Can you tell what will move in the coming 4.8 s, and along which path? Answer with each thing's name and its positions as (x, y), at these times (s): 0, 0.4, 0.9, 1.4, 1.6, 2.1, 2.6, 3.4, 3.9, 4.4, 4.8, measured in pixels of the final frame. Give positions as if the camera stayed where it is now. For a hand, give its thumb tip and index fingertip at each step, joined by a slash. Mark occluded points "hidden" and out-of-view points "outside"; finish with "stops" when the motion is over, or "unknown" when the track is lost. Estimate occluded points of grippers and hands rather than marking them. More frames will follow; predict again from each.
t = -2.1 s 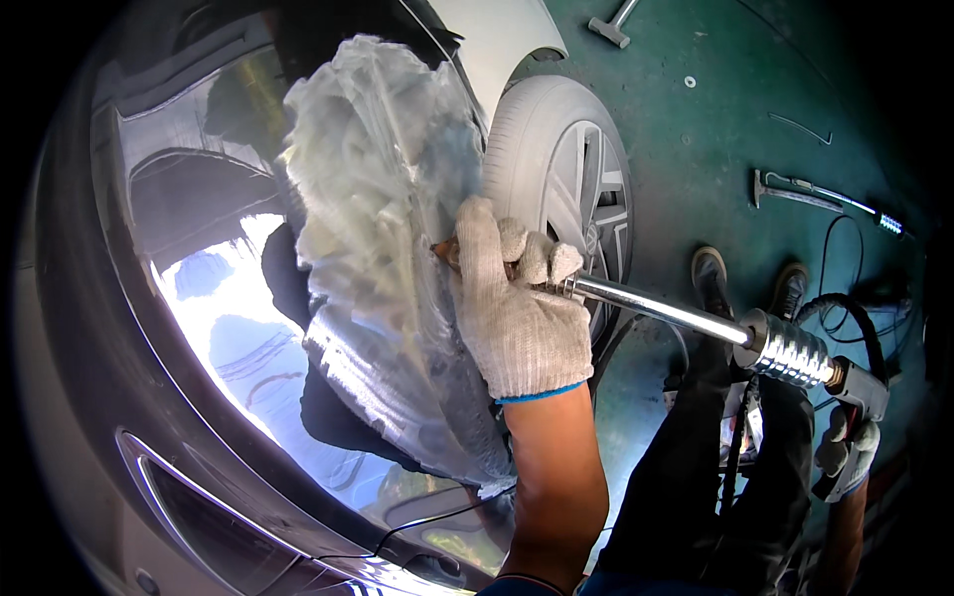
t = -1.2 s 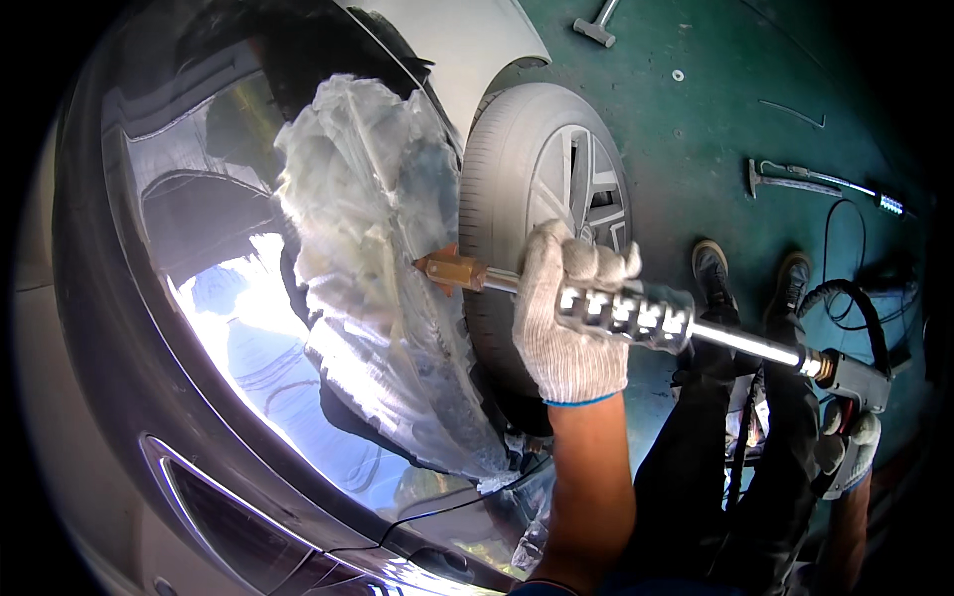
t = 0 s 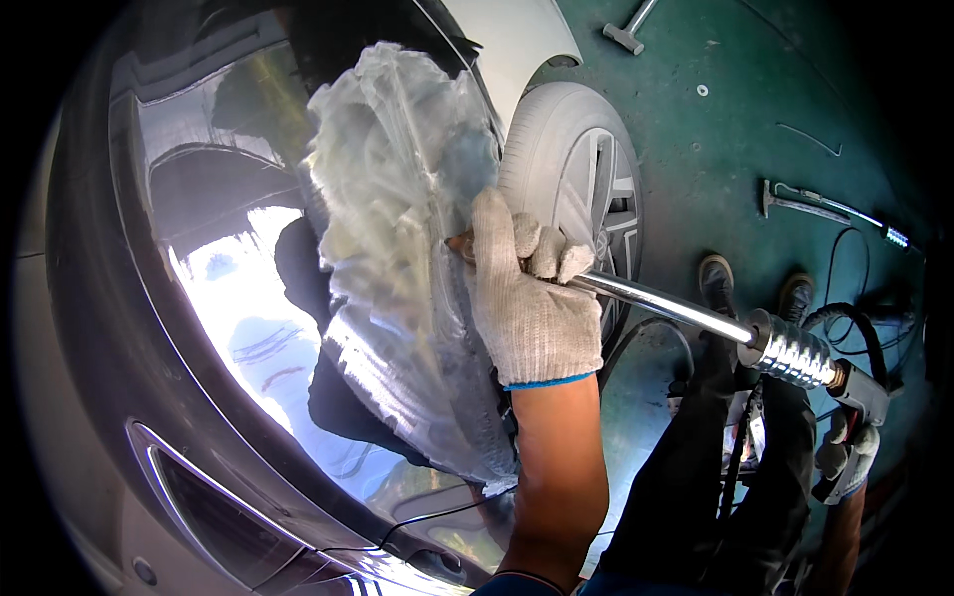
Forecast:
chrome slide hammer dent puller: (686, 311) (686, 317) (675, 322) (674, 318) (687, 318) (687, 308) (687, 303) (705, 311) (684, 314) (690, 310) (689, 299)
left hand: (484, 197)/(495, 225) (488, 203)/(494, 230) (718, 273)/(733, 264) (744, 292)/(748, 256) (453, 210)/(488, 227) (486, 193)/(496, 229) (485, 192)/(488, 219) (505, 219)/(535, 223) (679, 256)/(717, 282) (443, 213)/(483, 240) (490, 184)/(498, 214)

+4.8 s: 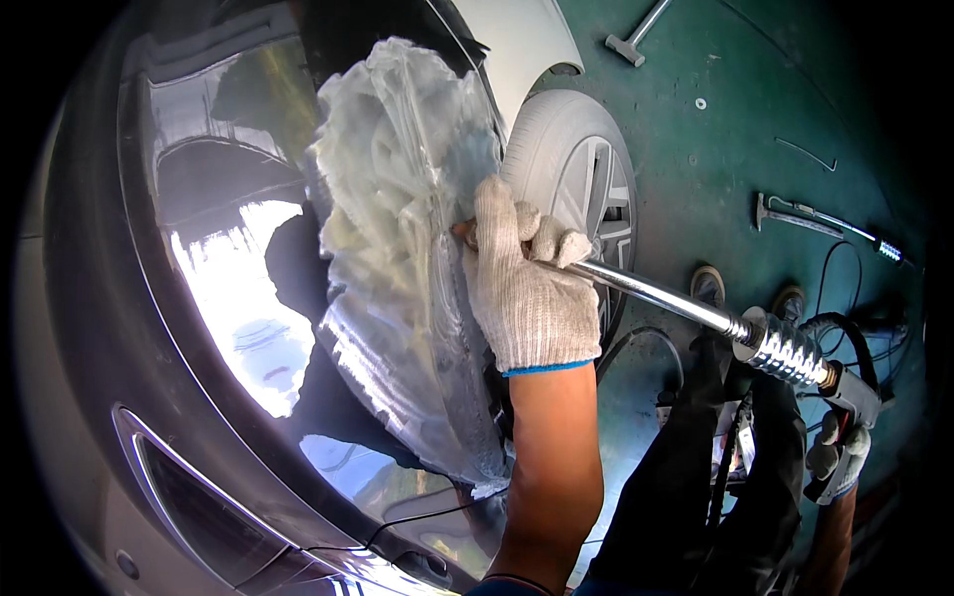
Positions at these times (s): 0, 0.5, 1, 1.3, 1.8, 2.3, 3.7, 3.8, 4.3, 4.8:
left hand: (492, 181)/(498, 211) (486, 177)/(491, 202) (474, 189)/(487, 204) (759, 287)/(750, 269) (756, 288)/(764, 262) (415, 224)/(464, 246) (765, 277)/(755, 254) (732, 254)/(744, 248) (482, 193)/(513, 217) (489, 172)/(491, 216)

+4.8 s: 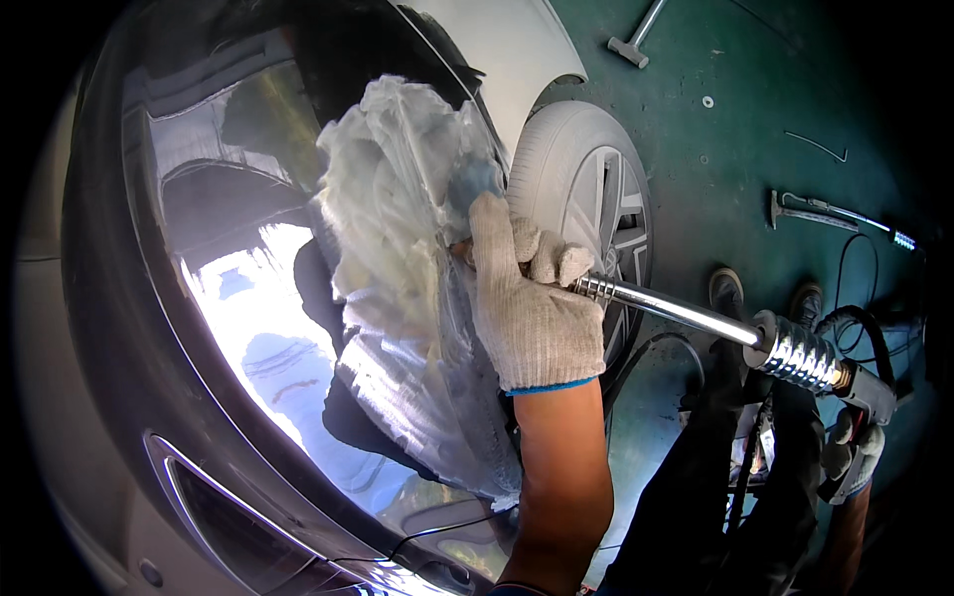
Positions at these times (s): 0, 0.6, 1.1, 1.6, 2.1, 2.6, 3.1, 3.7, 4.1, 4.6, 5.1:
left hand: (490, 204)/(494, 247) (480, 207)/(492, 218) (667, 246)/(692, 281) (471, 213)/(512, 220) (505, 190)/(506, 222) (481, 201)/(483, 236) (466, 214)/(483, 213) (649, 235)/(686, 251) (546, 232)/(581, 233) (478, 207)/(486, 235) (480, 221)/(494, 184)
right hand: (863, 435)/(847, 426) (866, 440)/(848, 432) (867, 436)/(845, 433) (872, 436)/(853, 428) (867, 434)/(851, 433) (876, 418)/(856, 416) (878, 427)/(860, 419) (880, 436)/(858, 434) (876, 433)/(860, 427) (877, 427)/(859, 430) (876, 435)/(857, 430)

